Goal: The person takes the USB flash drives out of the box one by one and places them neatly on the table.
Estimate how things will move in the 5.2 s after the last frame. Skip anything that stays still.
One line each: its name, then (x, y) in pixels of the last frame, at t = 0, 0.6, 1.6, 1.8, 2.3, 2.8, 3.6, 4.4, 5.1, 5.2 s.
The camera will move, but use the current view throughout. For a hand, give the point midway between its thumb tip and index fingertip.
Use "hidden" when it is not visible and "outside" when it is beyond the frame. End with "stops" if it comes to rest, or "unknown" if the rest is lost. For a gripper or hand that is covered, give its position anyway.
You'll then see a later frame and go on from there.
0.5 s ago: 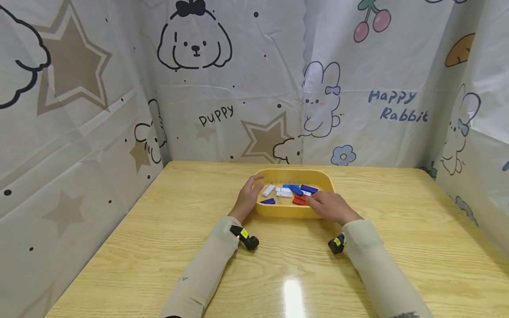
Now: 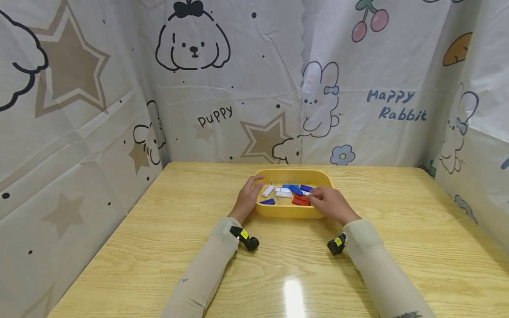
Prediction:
white USB flash drive: (308, 194) (310, 195) (313, 194) (311, 199) (304, 226) (304, 237) stops
right hand: (302, 198) (301, 192) (301, 192) (300, 198) (295, 225) (294, 237) (292, 240) (292, 237) (299, 208) (300, 206)

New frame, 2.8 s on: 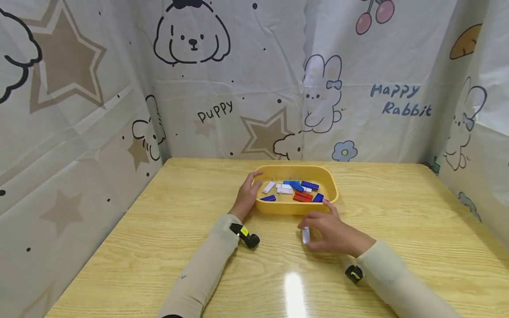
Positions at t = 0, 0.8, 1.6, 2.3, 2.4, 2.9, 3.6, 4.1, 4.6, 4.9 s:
right hand: (295, 234) (293, 237) (292, 235) (300, 205) stops

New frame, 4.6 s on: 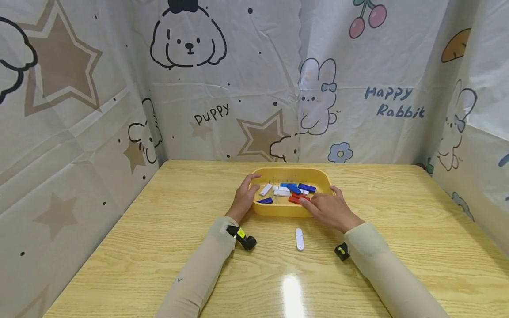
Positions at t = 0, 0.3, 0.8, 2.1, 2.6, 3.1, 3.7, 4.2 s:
dark blue USB flash drive: hidden hidden hidden hidden (311, 201) (321, 188) stops
right hand: (298, 205) (298, 206) (297, 205) (298, 205) (302, 200) (311, 183) stops

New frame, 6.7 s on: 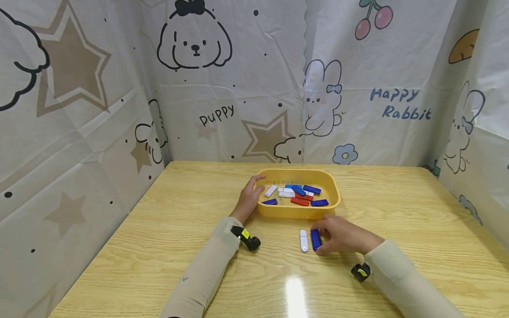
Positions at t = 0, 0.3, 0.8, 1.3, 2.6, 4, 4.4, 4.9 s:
right hand: (305, 239) (305, 239) (306, 239) (306, 240) (304, 201) (309, 204) (308, 203) (307, 198)

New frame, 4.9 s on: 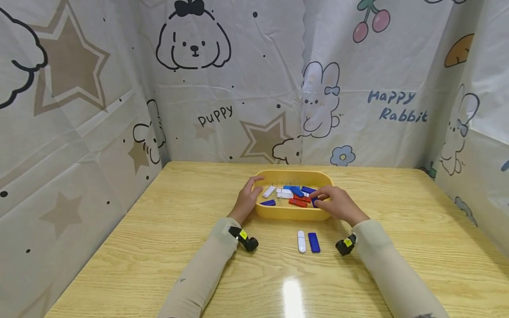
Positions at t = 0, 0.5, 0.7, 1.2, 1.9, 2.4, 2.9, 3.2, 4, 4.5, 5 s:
dark blue USB flash drive: (315, 201) (313, 198) (315, 198) (321, 189) (318, 190) (316, 189) (293, 206) (285, 223) (292, 240) stops
right hand: (305, 199) (305, 195) (305, 194) (310, 187) (306, 183) (305, 185) (283, 205) (275, 222) (282, 241) (283, 244) (282, 245)

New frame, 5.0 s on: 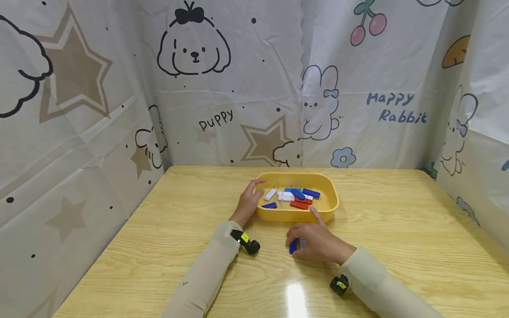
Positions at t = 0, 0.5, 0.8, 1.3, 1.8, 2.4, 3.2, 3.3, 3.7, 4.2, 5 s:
right hand: (283, 247) (282, 245) (281, 242) (281, 242) (284, 221) (289, 200) (292, 207) stops

